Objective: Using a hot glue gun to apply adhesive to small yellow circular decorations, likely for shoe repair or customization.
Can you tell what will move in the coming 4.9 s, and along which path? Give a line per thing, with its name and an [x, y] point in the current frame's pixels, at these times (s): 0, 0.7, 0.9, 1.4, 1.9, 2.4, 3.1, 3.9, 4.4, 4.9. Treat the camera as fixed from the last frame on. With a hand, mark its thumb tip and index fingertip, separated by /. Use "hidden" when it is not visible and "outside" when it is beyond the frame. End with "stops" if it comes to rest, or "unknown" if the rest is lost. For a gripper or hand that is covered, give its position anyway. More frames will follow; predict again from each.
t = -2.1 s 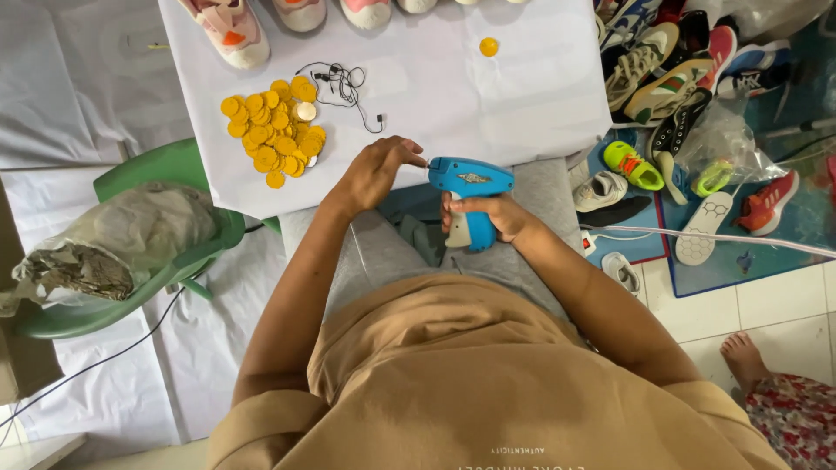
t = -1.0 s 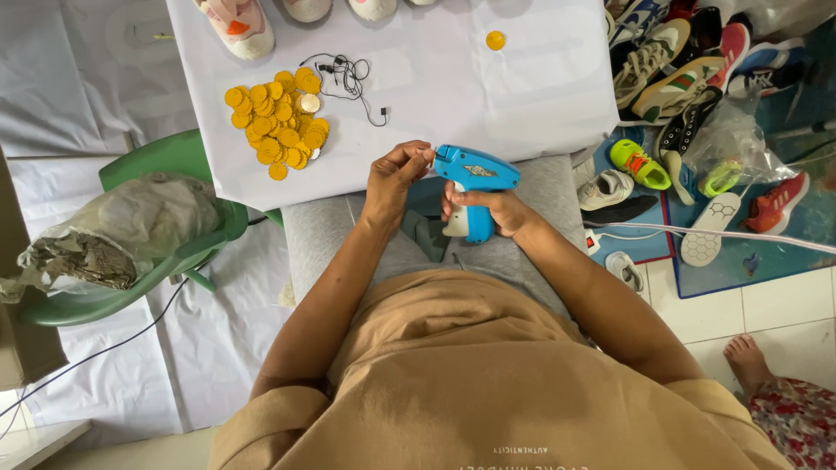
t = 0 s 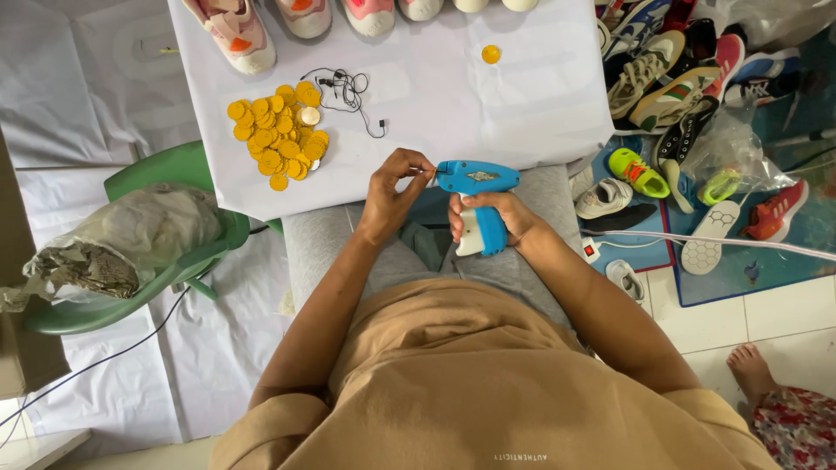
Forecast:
yellow round disc: [430, 171] [428, 161] [427, 161] [427, 164] [407, 156] [386, 148] [409, 152] [409, 153] [415, 156] [422, 164]
left hand: [430, 174]/[431, 170] [434, 172]/[416, 150] [427, 166]/[425, 154] [428, 167]/[425, 163] [431, 167]/[434, 164] [386, 148]/[392, 149] [407, 157]/[409, 149] [403, 154]/[403, 146] [410, 158]/[409, 151] [422, 166]/[418, 157]
right hand: [469, 198]/[459, 207] [457, 192]/[449, 184] [455, 195]/[449, 184] [453, 196]/[447, 192] [452, 202]/[446, 195] [465, 187]/[455, 190] [460, 194]/[451, 194] [456, 199]/[446, 200] [453, 202]/[444, 201] [441, 224]/[444, 212]

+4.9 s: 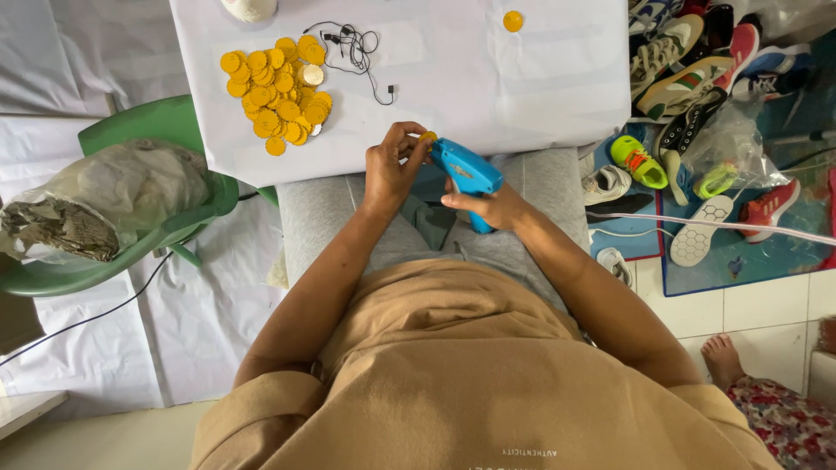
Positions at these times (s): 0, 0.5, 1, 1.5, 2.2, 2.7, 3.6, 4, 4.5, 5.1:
blue tagging gun: [469, 175] [457, 177] [464, 174] [462, 172] [472, 169] [474, 167] [481, 164] [508, 142] [537, 143] [534, 144]
yellow round disc: [428, 138] [425, 138] [416, 129] [418, 129] hidden hidden [404, 122] [428, 126] [497, 29] [499, 9]
left hand: [429, 141]/[425, 130] [424, 138]/[419, 132] [411, 127]/[411, 120] [413, 128]/[412, 120] [424, 132]/[431, 127] [427, 139]/[437, 133] [400, 125]/[397, 118] [418, 139]/[421, 120] [483, 43]/[477, 2] [504, 98]/[497, 49]
right hand: [444, 204]/[448, 190] [439, 209]/[447, 192] [446, 201]/[448, 188] [445, 200]/[447, 188] [452, 195]/[452, 187] [454, 193]/[455, 189] [451, 186]/[453, 176] [476, 148]/[477, 145] [511, 146]/[510, 140] [511, 147]/[508, 140]

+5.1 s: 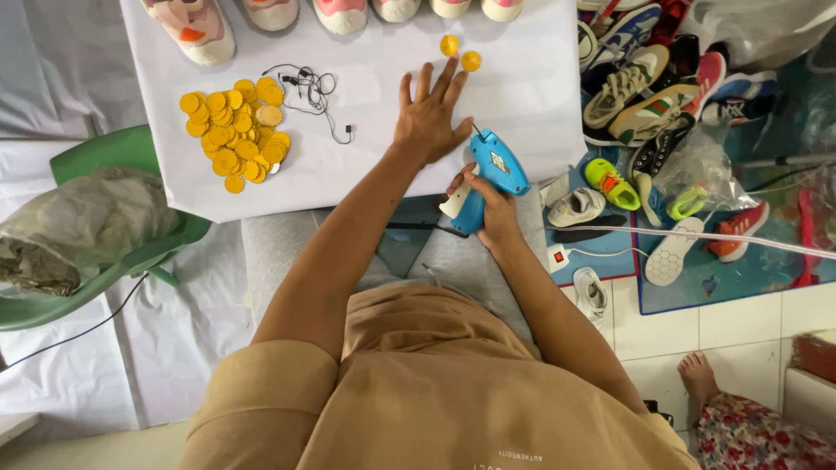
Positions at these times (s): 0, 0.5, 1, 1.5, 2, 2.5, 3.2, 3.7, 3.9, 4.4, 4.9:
blue tagging gun: [491, 174] [488, 173] [488, 170] [464, 163] [383, 140] [401, 136] [413, 147] [448, 177] [463, 166] [471, 153] [475, 151]
yellow round disc: hidden hidden hidden hidden hidden hidden [311, 103] [380, 125] [397, 138] [426, 164] [430, 158]
left hand: [468, 121]/[460, 73] [453, 125]/[441, 86] [435, 153]/[435, 121] [340, 156]/[341, 148] [296, 168]/[299, 156] [296, 109]/[287, 88] [305, 106]/[310, 90] [377, 133]/[366, 113] [395, 146]/[389, 128] [420, 168]/[415, 160] [269, 62]/[264, 54]
right hand: [468, 176]/[466, 169] [467, 175]/[463, 167] [464, 167]/[464, 164] [426, 166]/[439, 156] [369, 146]/[360, 149] [397, 137]/[380, 143] [395, 154]/[386, 153] [422, 186]/[416, 179] [438, 164]/[435, 166] [424, 166]/[433, 152] [434, 162]/[444, 148]

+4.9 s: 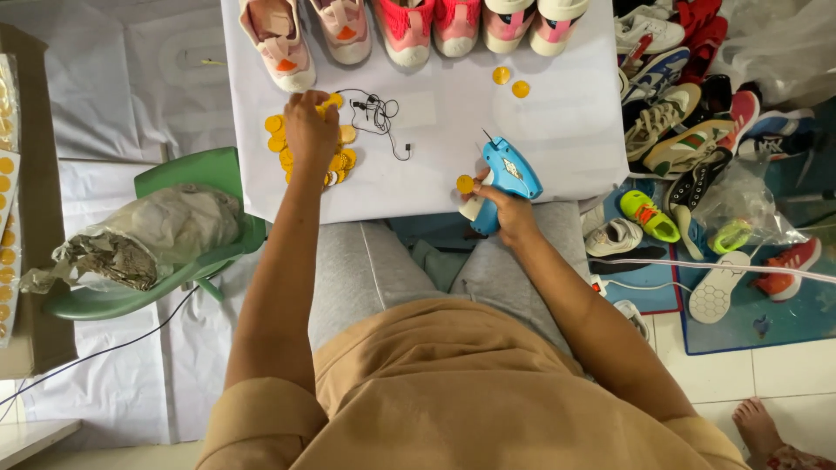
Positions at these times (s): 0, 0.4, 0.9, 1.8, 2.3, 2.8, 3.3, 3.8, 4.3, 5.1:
blue tagging gun: [506, 178] [502, 178] [496, 177] [495, 178] [495, 178] [493, 178] [493, 179] [477, 185] [481, 180] [449, 210]
yellow round disc: [465, 184] [462, 184] [456, 183] [457, 184] [458, 184] [456, 183] [453, 186] [442, 205] [439, 193] [409, 176]
left hand: [330, 107]/[327, 101] [332, 120]/[326, 112] [311, 158]/[303, 143] [311, 171]/[305, 149] [349, 188]/[317, 157] [344, 182]/[340, 159] [363, 160]/[354, 136] [439, 201]/[440, 194] [440, 200]/[438, 182] [412, 180]/[408, 173]
right hand: [469, 187]/[477, 176] [466, 187]/[474, 177] [461, 187]/[468, 177] [461, 188]/[467, 179] [461, 189]/[467, 179] [460, 189]/[465, 178] [458, 190]/[465, 178] [444, 201]/[447, 194] [452, 194]/[455, 188] [435, 218]/[438, 215]

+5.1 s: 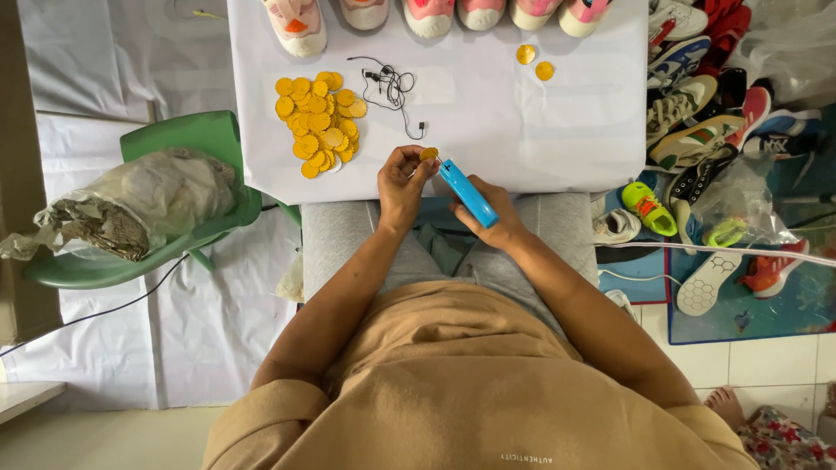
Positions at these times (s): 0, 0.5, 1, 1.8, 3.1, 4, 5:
blue tagging gun: [469, 195] [468, 196] [470, 196] [464, 228] [481, 193] stops
yellow round disc: [428, 155] [434, 155] [432, 156] [450, 175] [451, 146] stops
left hand: [431, 160]/[427, 152] [433, 161]/[431, 151] [433, 160]/[432, 153] [448, 176]/[448, 174] [446, 148]/[447, 142] [443, 152]/[442, 150] [445, 157]/[444, 152]
right hand: [454, 202]/[457, 200] [453, 202]/[457, 200] [452, 206]/[458, 201] [440, 251]/[468, 171] [444, 197]/[456, 177] [457, 189]/[457, 185] [457, 197]/[461, 179]

